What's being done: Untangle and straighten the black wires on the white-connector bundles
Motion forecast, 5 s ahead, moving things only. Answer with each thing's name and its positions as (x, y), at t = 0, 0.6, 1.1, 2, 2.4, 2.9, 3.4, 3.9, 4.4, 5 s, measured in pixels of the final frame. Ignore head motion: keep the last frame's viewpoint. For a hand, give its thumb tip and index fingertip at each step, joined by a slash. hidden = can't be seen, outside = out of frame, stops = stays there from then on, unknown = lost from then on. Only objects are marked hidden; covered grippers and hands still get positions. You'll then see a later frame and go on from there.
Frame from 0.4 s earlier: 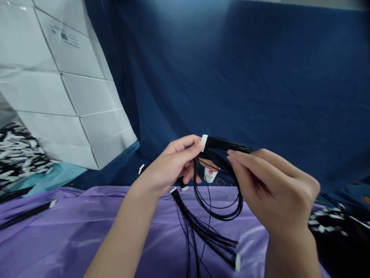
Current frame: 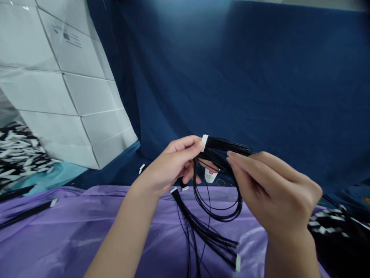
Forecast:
black wire bundle with white connectors: (219, 158) (216, 155) (215, 155) (214, 155) (211, 149) (211, 143) (209, 142) (213, 144) (217, 147) (217, 153)
left hand: (209, 144)/(206, 156) (212, 141)/(212, 152) (212, 140)/(208, 152) (210, 141)/(206, 154) (194, 132)/(194, 143) (185, 127)/(184, 135) (185, 126)/(184, 134) (189, 128)/(188, 138) (196, 130)/(194, 141) (207, 135)/(206, 145)
right hand: (237, 160)/(230, 162) (226, 160)/(220, 163) (226, 161)/(220, 165) (225, 159)/(219, 165) (239, 161)/(240, 157) (209, 188)/(202, 192) (217, 193)/(216, 190) (282, 167)/(273, 166) (359, 136)/(331, 136) (232, 162)/(227, 166)

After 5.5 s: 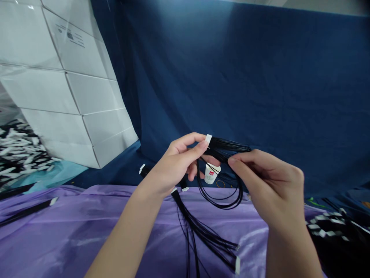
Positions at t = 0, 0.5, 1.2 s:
black wire bundle with white connectors: (220, 156) (220, 154) (230, 150)
right hand: (232, 161)/(229, 168) (231, 159)/(226, 164) (228, 155)/(241, 131)

